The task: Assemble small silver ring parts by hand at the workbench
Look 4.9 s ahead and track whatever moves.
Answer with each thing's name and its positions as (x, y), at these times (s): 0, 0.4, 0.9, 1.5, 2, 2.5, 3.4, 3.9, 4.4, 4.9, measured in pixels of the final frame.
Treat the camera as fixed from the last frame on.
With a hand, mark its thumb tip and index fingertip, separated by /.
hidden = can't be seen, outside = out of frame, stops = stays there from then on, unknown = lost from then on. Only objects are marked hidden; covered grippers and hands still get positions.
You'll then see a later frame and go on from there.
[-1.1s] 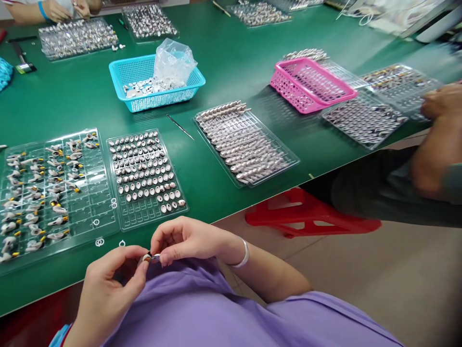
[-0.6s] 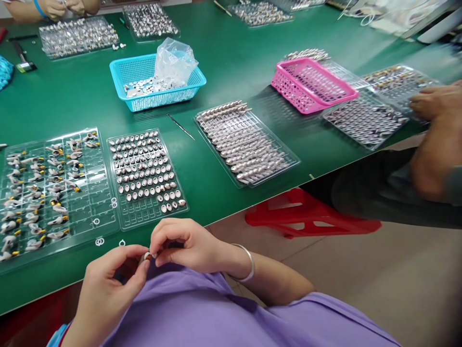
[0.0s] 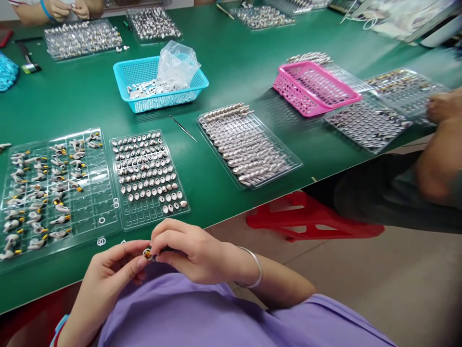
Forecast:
left hand: (147, 259)/(150, 247) (151, 261)/(155, 253) (155, 264)/(155, 256) (151, 258)/(149, 251) (156, 261)/(152, 272) (149, 257)/(153, 281) (149, 260)/(154, 283) (150, 257)/(155, 282) (150, 260)/(149, 288) (150, 264)/(150, 291)
right hand: (160, 255)/(152, 260) (162, 253)/(151, 263) (157, 255)/(151, 260) (157, 257)/(147, 251) (155, 261)/(149, 263) (155, 261)/(152, 258) (159, 261)/(151, 260) (158, 263)/(151, 264) (161, 263)/(151, 266) (160, 262)/(152, 268)

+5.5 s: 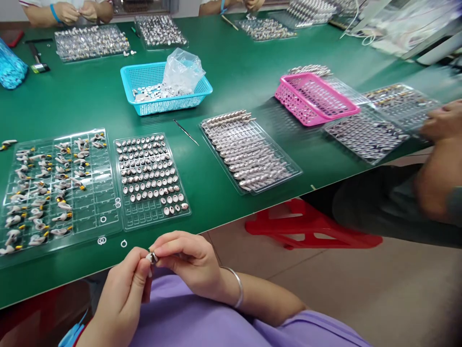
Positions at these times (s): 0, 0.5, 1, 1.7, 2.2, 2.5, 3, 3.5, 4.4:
right hand: (159, 262)/(156, 259) (159, 256)/(152, 257) (159, 264)/(156, 264) (157, 259)/(157, 258) (156, 265)/(151, 260) (155, 265)/(155, 261) (155, 265)/(155, 258) (156, 262)/(153, 265) (158, 261)/(151, 268)

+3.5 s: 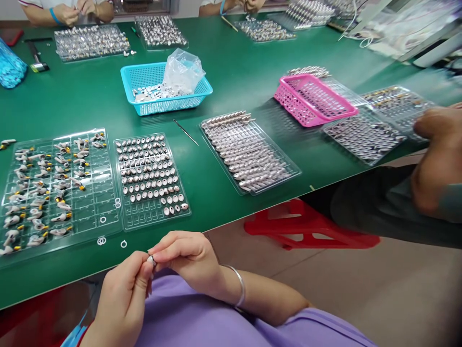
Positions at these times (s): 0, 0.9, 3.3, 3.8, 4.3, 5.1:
earbud body with yellow flex tab: hidden hidden hidden hidden (65, 164) (126, 242)
right hand: (157, 263)/(153, 266) (158, 262)/(152, 269) (238, 103)/(238, 100) unknown

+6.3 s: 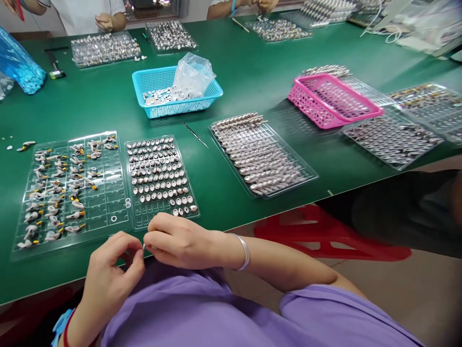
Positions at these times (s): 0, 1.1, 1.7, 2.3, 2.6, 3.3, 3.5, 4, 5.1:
earbud body with yellow flex tab: (144, 248) (149, 257) (150, 256) (149, 259) (150, 260) hidden hidden hidden (147, 260)
left hand: (139, 251)/(141, 260) (148, 259)/(145, 265) (150, 259)/(147, 267) (150, 259)/(146, 268) (152, 259)/(148, 267) (150, 268)/(148, 273) (149, 270)/(149, 272) (148, 270)/(148, 272) (148, 259)/(142, 267)
right hand: (149, 246)/(152, 249) (155, 254)/(153, 257) (154, 254)/(161, 258) (155, 257)/(152, 259) (155, 258)/(152, 259) (156, 261)/(152, 272) (156, 260)/(156, 271) (157, 259)/(157, 271) (153, 259)/(153, 259)

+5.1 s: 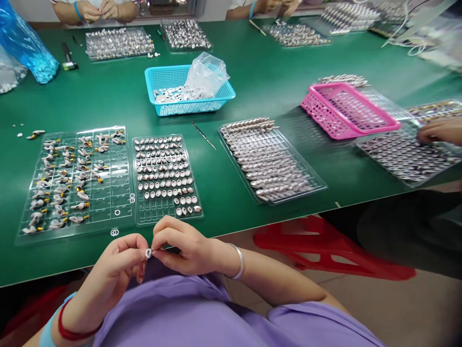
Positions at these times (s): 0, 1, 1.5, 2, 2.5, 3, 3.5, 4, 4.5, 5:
earbud body with yellow flex tab: (149, 254) (180, 217) (156, 241) (161, 231) (162, 232) (161, 234) (157, 236) (155, 232) (160, 256) (150, 254)
oval silver-white earbud cap: hidden (147, 191) (145, 231) (144, 233) (149, 235) (148, 237) (146, 243) hidden hidden hidden
left hand: (150, 252)/(144, 261) (147, 193)/(150, 193) (149, 235)/(150, 224) (148, 240)/(143, 229) (151, 242)/(145, 231) (150, 242)/(148, 233) (144, 246)/(146, 240) (148, 241)/(149, 234) (158, 261)/(159, 250) (154, 259)/(157, 243)
right hand: (156, 253)/(156, 253) (180, 217)/(183, 221) (162, 245)/(161, 250) (155, 234)/(159, 238) (154, 236)/(157, 239) (155, 237)/(158, 241) (150, 241)/(154, 240) (146, 243)/(150, 240) (146, 264)/(151, 270) (147, 254)/(149, 258)

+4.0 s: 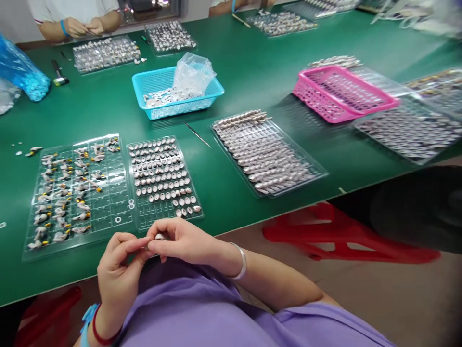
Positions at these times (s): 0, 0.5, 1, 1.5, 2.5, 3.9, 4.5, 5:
earbud body with yellow flex tab: (157, 238) (163, 263) (152, 262) (156, 256) (154, 257) (150, 259) (150, 261) (156, 245)
oval silver-white earbud cap: hidden hidden hidden (147, 250) (147, 252) (143, 246) (143, 250) (150, 231)
left hand: (151, 248)/(150, 241) (160, 268)/(162, 257) (156, 266)/(158, 250) (146, 252)/(152, 245) (143, 254)/(142, 246) (145, 252)/(143, 247) (150, 254)/(149, 246) (149, 248)/(144, 239)
right hand: (148, 251)/(152, 247) (149, 272)/(156, 277) (149, 262)/(153, 266) (154, 263)/(151, 256) (152, 264)/(155, 253) (148, 267)/(150, 253) (150, 267)/(150, 255) (160, 251)/(156, 237)

